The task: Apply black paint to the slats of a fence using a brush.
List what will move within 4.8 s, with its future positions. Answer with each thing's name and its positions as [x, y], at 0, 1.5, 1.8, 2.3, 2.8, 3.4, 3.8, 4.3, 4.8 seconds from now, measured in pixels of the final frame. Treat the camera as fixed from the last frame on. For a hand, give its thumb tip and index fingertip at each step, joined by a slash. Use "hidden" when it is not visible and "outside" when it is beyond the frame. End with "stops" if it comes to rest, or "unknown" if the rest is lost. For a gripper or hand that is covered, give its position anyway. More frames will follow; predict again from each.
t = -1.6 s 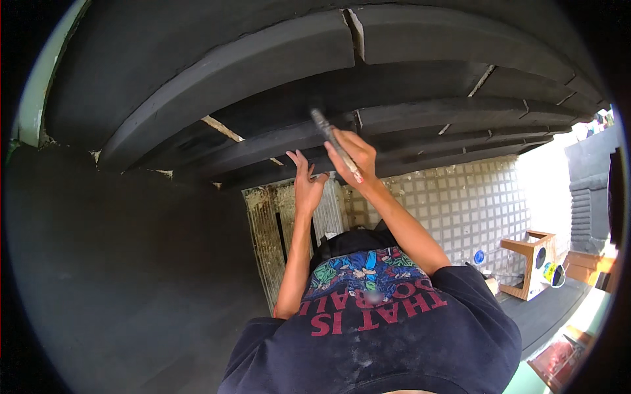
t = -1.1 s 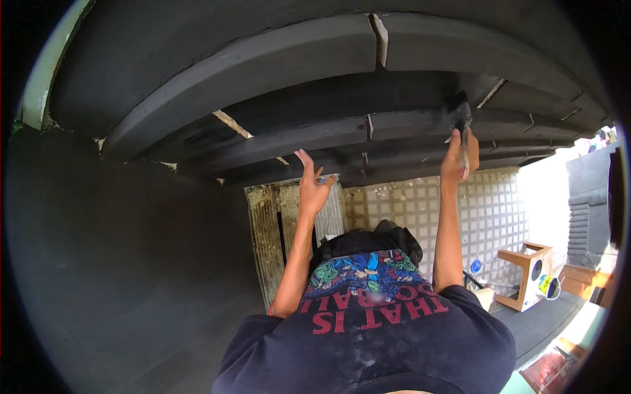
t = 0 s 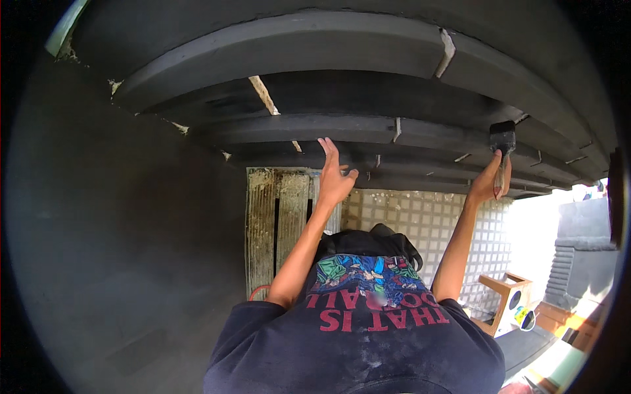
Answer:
paintbrush with black bristles and paint-stained handle: [503, 153] [296, 119] [293, 122] [317, 117] [455, 142] [327, 116] [407, 119] [394, 127] [345, 124]
left hand: [353, 171]/[326, 137] [363, 170]/[352, 152] [364, 170]/[352, 150] [356, 173]/[337, 142] [354, 176]/[329, 138] [354, 174]/[337, 144] [344, 173]/[324, 141] [350, 172]/[328, 136] [355, 169]/[327, 136]
right hand: [495, 150]/[500, 149] [289, 124]/[301, 126] [289, 129]/[301, 127] [312, 122]/[317, 117] [444, 142]/[450, 140] [323, 121]/[326, 113] [399, 120]/[405, 115] [388, 127]/[396, 123] [339, 123]/[345, 117]

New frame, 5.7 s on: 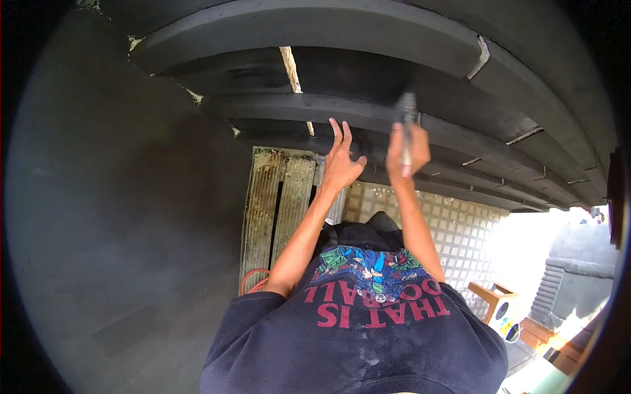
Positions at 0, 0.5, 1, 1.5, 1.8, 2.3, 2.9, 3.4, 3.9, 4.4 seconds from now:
paintbrush with black bristles and paint-stained handle: [407, 131] [321, 112] [337, 93] [405, 110] [427, 125] [337, 97] [432, 119] [331, 103] [471, 152] [349, 118]
left hand: [362, 160]/[343, 123] [360, 162]/[354, 137] [357, 163]/[344, 123] stops
right hand: [399, 126]/[405, 124] [322, 120]/[324, 109] [340, 102]/[335, 90] [408, 117]/[404, 105] [426, 130]/[423, 116] [349, 103]/[348, 97] [439, 127]/[440, 122] [333, 109]/[332, 96] [463, 150]/[469, 149] [345, 119]/[354, 110]

